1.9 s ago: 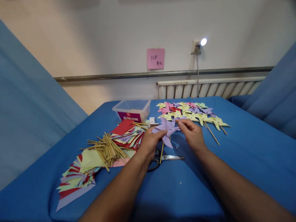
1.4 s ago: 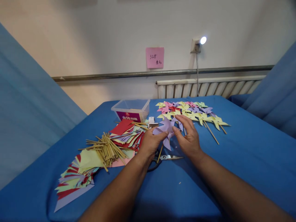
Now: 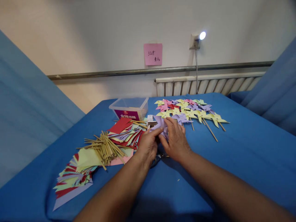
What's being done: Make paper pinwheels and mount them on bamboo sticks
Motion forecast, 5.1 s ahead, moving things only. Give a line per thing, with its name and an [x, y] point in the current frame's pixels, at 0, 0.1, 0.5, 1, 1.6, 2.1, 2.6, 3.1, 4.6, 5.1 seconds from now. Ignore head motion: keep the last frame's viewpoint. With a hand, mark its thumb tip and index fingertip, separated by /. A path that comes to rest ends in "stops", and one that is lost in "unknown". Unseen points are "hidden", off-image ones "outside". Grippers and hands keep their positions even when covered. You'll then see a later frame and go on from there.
left hand: [165, 128]/[162, 124] [165, 128]/[163, 125] [163, 127]/[160, 125] [161, 127]/[159, 124] [161, 128]/[159, 125] [162, 129]/[160, 128] [158, 125]/[155, 124] [156, 123]/[153, 122] [158, 126]/[157, 123] [160, 124]/[158, 120]
right hand: [161, 135]/[164, 120] [162, 134]/[164, 120] [161, 136]/[162, 120] [161, 136]/[162, 132] [161, 134]/[160, 133] [162, 134]/[164, 136] [168, 130]/[168, 126] [160, 137]/[162, 133] [162, 142]/[165, 142] [159, 138]/[162, 140]

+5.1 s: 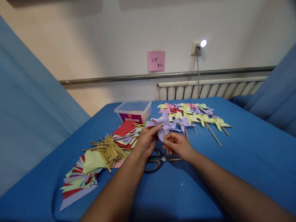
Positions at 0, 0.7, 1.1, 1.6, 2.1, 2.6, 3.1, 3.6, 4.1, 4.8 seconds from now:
lavender paper pinwheel on bamboo stick: [163, 126] [162, 127] [161, 125] [184, 121] [198, 122] [198, 124] [200, 125] stops
red pinwheel paper: [124, 129] [124, 129] [124, 129] [124, 129] [124, 129] [124, 129] [124, 129] [124, 129] [138, 122] [159, 113]
left hand: [164, 126]/[162, 123] [164, 127]/[161, 125] [163, 126]/[160, 124] [163, 125]/[162, 124] [167, 129]/[165, 126] [168, 130]/[166, 128] [143, 128]/[141, 126] [129, 136]/[128, 133] unknown
right hand: [163, 141]/[165, 142] [160, 142]/[164, 142] [159, 141]/[163, 141] [184, 133]/[185, 136] [202, 133]/[202, 137] [200, 131]/[202, 136] [178, 133]/[177, 136] [163, 139]/[163, 142] [161, 143]/[161, 147] [179, 122]/[167, 132]

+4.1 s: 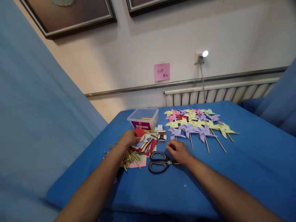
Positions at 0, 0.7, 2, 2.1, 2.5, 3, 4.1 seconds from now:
red pinwheel paper: [147, 129] [164, 122] [169, 130] [169, 130] [170, 131] [171, 133] [171, 133]
right hand: [168, 147]/[168, 150] [183, 129]/[172, 137] [180, 135]/[183, 125] [179, 137]/[180, 125] [176, 138]/[175, 137] [176, 137]/[178, 140] [176, 137]/[179, 141]

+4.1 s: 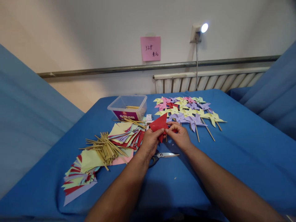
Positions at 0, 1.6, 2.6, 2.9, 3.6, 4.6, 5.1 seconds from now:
red pinwheel paper: [160, 126] [165, 132] [157, 125] [159, 126] [163, 127] stops
left hand: [166, 129]/[165, 126] [166, 133]/[165, 131] [157, 126]/[156, 123] [160, 128]/[158, 127] [164, 129]/[162, 128] [165, 129]/[162, 133] [164, 130]/[162, 132]
right hand: [166, 129]/[168, 134] [165, 130]/[164, 128] [165, 135]/[165, 123] [163, 134]/[164, 134] [165, 130]/[168, 135] [165, 130]/[168, 135] [166, 129]/[169, 128]

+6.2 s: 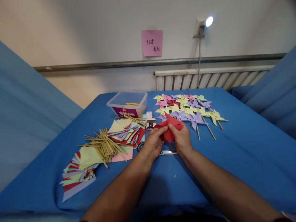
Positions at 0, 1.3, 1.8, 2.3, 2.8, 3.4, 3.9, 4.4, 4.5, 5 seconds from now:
red pinwheel paper: [168, 127] [160, 124] [163, 125] [164, 125] [163, 126] [165, 135] [168, 126] [162, 125] stops
left hand: [168, 128]/[167, 128] [160, 125]/[158, 122] [164, 127]/[163, 125] [165, 127]/[164, 124] [165, 127]/[164, 125] [165, 136]/[162, 136] [168, 128]/[167, 126] [163, 125]/[161, 124] [160, 124]/[158, 122] [162, 126]/[160, 125]
right hand: [169, 124]/[172, 121] [164, 131]/[165, 132] [166, 127]/[168, 131] [166, 127]/[169, 132] [167, 127]/[169, 127] [165, 134]/[166, 126] [170, 124]/[174, 121] [171, 125]/[174, 118] [170, 126]/[172, 118] [165, 129]/[166, 131]

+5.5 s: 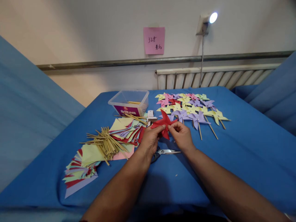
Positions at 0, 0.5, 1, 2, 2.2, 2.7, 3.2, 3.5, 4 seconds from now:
red pinwheel paper: [166, 124] [166, 125] [167, 129] [141, 113] stops
left hand: [166, 126]/[164, 125] [167, 126]/[165, 125] [170, 130]/[169, 127] [142, 114]/[139, 114] [143, 115]/[140, 114] stops
right hand: [168, 126]/[170, 130] [167, 126]/[170, 131] [167, 127]/[171, 121] [162, 130]/[159, 129] [155, 127]/[154, 128] [152, 126]/[151, 125] [154, 124]/[154, 126] [158, 124]/[157, 126] [153, 126]/[152, 127]

